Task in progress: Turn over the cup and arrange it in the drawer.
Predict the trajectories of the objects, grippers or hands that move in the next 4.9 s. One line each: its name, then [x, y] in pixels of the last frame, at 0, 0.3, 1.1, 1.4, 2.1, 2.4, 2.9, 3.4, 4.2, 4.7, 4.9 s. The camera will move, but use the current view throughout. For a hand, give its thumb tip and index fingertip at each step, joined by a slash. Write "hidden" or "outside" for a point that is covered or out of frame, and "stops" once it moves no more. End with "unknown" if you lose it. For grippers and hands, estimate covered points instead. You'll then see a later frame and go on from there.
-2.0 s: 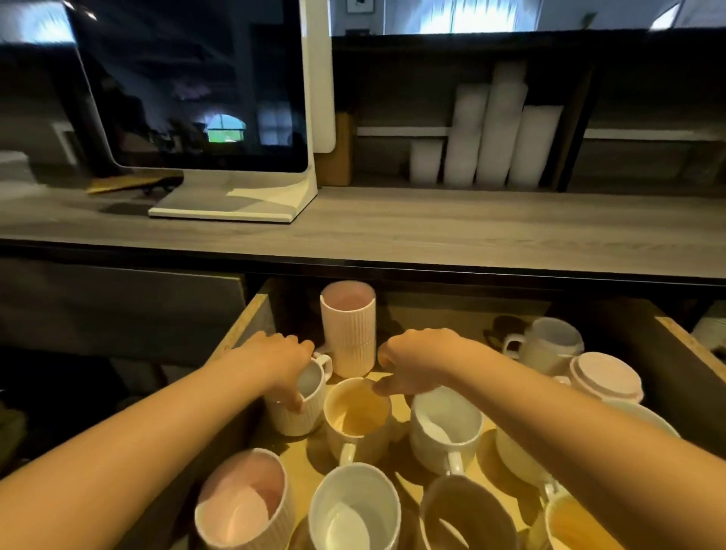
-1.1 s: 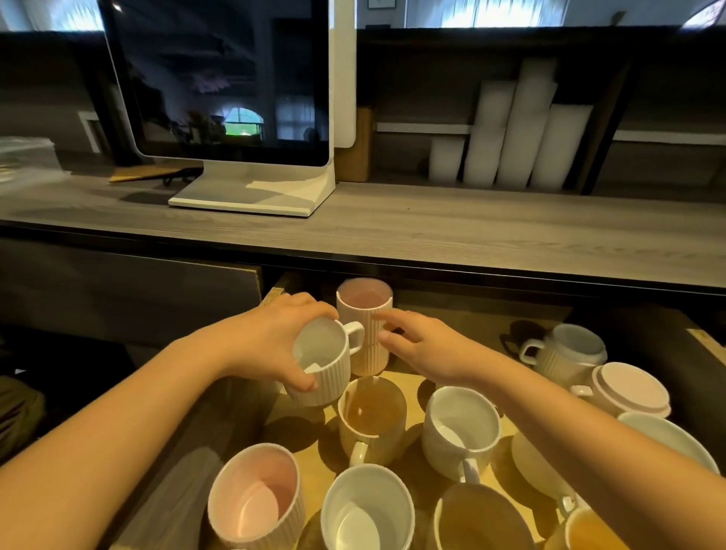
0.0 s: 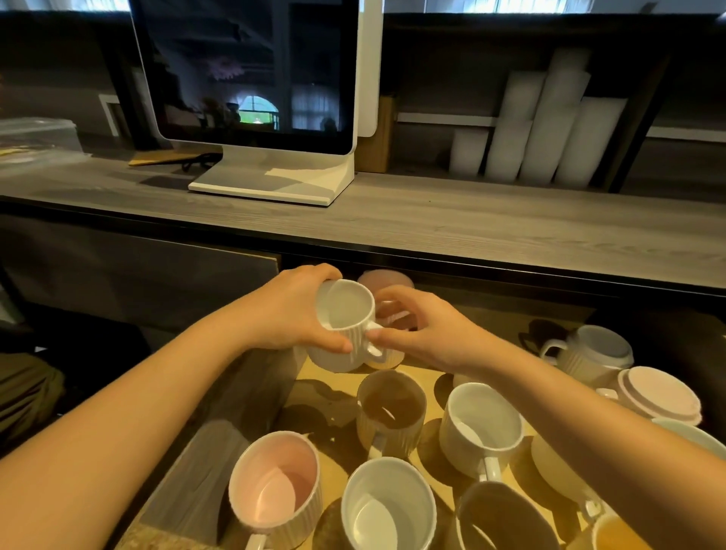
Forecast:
white ribbed mug: [341, 324] [330, 341] [300, 390] [303, 391] [312, 392] stops
pink ribbed mug: [386, 287] [386, 287] [386, 287] [386, 287] [386, 287] [384, 301] [393, 298] [440, 343] [453, 355] [459, 329] [456, 327]
pink ribbed mug: [387, 357] [387, 357] [387, 357] [387, 357] [387, 357] [384, 351] [382, 345] hidden hidden [385, 335] [385, 337]
left hand: [355, 345]/[353, 274] [336, 359]/[350, 266] [287, 387]/[296, 349] [283, 387]/[294, 357] [378, 334]/[364, 285] [385, 342]/[367, 278] [373, 326]/[367, 269] [427, 371]/[425, 297] [454, 386]/[454, 316] [387, 342]/[397, 296] [389, 347]/[403, 297]
right hand: [362, 331]/[361, 301] [335, 351]/[326, 278] [268, 399]/[303, 352] [280, 403]/[304, 358] [394, 328]/[412, 301] [369, 316]/[399, 282] [376, 313]/[408, 276] [441, 362]/[433, 306] [463, 318]/[441, 331] [450, 332]/[476, 296] [444, 336]/[471, 287]

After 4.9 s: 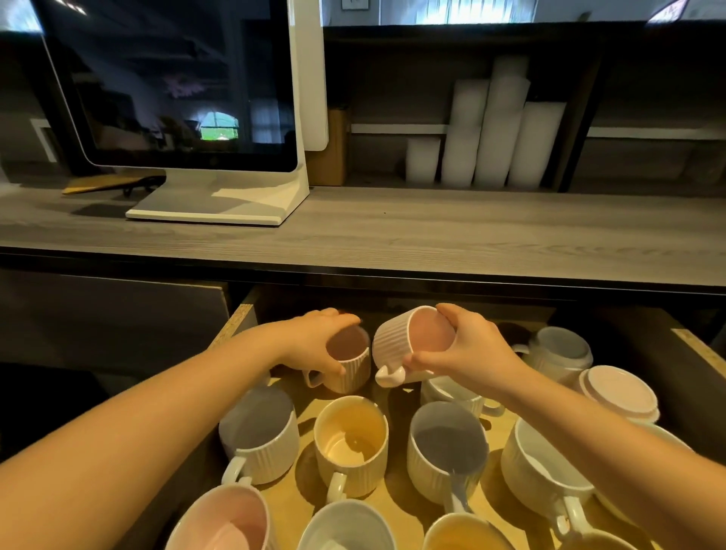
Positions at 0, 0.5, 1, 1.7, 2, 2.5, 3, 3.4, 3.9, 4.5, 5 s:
pink ribbed mug: [413, 345] [388, 342] [350, 354] [351, 363] [350, 365] [350, 365] [355, 364] stops
pink ribbed mug: [345, 359] [323, 363] [298, 366] [298, 366] [299, 368] [300, 377] [289, 361] stops
white mug: [454, 392] [454, 392] [454, 392] [454, 392] [454, 392] [454, 392] [456, 384] [454, 382] [434, 375] [436, 366] [430, 365]
left hand: [349, 370]/[362, 315] [340, 362]/[332, 326] [317, 358]/[295, 332] [318, 358]/[294, 332] [321, 358]/[291, 337] [321, 354]/[313, 322] [409, 374]/[398, 327] [370, 374]/[374, 331] [375, 367]/[379, 327] [429, 407]/[411, 357] [433, 405]/[422, 418]
right hand: [401, 356]/[427, 300] [376, 359]/[397, 300] [341, 370]/[346, 325] [341, 378]/[341, 339] [342, 377]/[341, 331] [356, 362]/[351, 323] [456, 377]/[440, 340] [456, 403]/[426, 351] [416, 391]/[427, 342] [410, 364]/[435, 341] [414, 374]/[429, 334]

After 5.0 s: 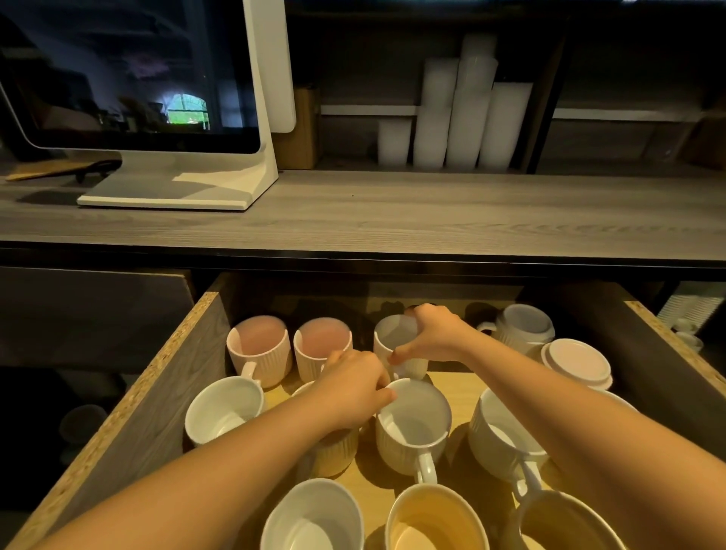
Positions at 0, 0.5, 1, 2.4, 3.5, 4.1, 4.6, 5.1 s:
white mug: [400, 346] [408, 348] hidden [443, 344] stops
pink ribbed mug: [576, 365] [576, 365] [566, 371] [475, 306] [503, 331] [481, 338] [483, 351] [486, 355]
left hand: [402, 384]/[393, 397] [408, 368]/[390, 353] [492, 354]/[489, 318] [486, 321]/[461, 289] [505, 370]/[493, 273] [433, 358]/[429, 314] [444, 352]/[440, 307] [496, 347]/[479, 318]
right hand: [384, 355]/[400, 315] [399, 356]/[408, 310] [547, 353]/[552, 336] [484, 338]/[508, 263] [498, 347]/[501, 301] [469, 347]/[487, 301] [472, 363]/[486, 319] [516, 341]/[516, 325]

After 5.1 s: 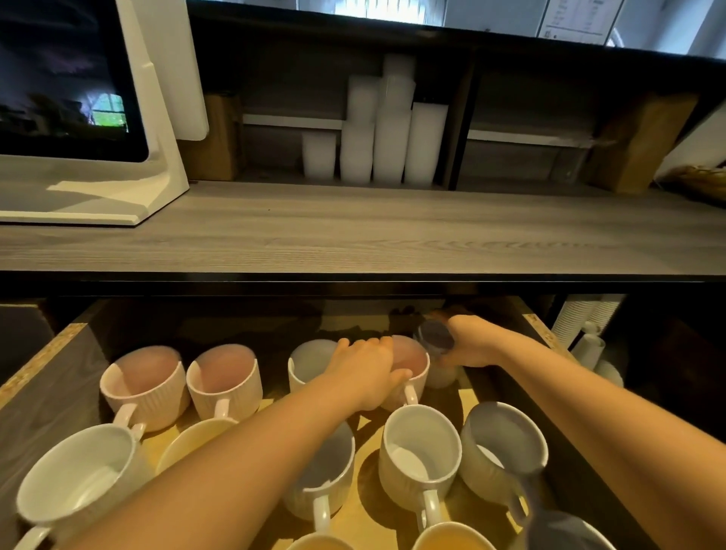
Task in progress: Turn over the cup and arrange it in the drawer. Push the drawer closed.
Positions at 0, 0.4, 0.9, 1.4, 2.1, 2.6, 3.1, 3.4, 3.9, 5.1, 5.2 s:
white ribbed mug: [439, 349] [447, 360] [476, 357] [404, 333] [392, 405] [406, 374] [466, 343] [475, 344] [465, 367] outside outside
left hand: [409, 367]/[395, 336] [400, 370]/[392, 337] [416, 375]/[403, 318] [395, 370]/[382, 297] [405, 416]/[382, 306] [417, 414]/[400, 323] [438, 372]/[431, 316] [415, 369]/[394, 322] [417, 370]/[393, 339] outside/[331, 447] outside/[314, 518]
right hand: [431, 358]/[433, 341] [437, 371]/[432, 340] [478, 374]/[468, 300] [413, 342]/[421, 278] [399, 429]/[389, 320] [407, 391]/[412, 324] [456, 353]/[466, 292] [451, 352]/[477, 302] [438, 370]/[457, 333] outside/[348, 460] outside/[326, 525]

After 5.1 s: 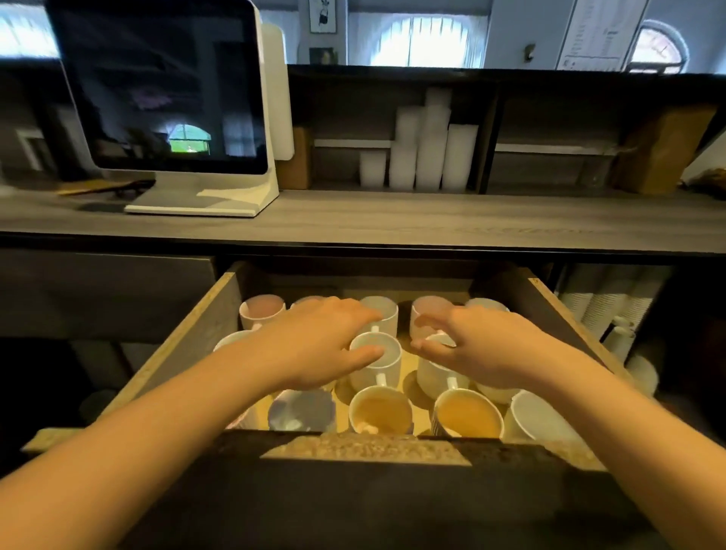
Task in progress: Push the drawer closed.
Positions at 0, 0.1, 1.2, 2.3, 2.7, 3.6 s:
wooden drawer: [377, 391] [377, 391] [381, 358] [382, 337] [383, 329] [386, 320]
left hand: [389, 346]/[393, 303] [384, 373]/[387, 319] [380, 350]/[364, 310] [367, 306]/[338, 262] [370, 289]/[345, 231] [367, 266]/[351, 215]
right hand: [401, 341]/[400, 316] [392, 366]/[391, 335] [393, 317]/[405, 319] [394, 310]/[411, 267] [391, 293]/[413, 248] [394, 273]/[404, 245]

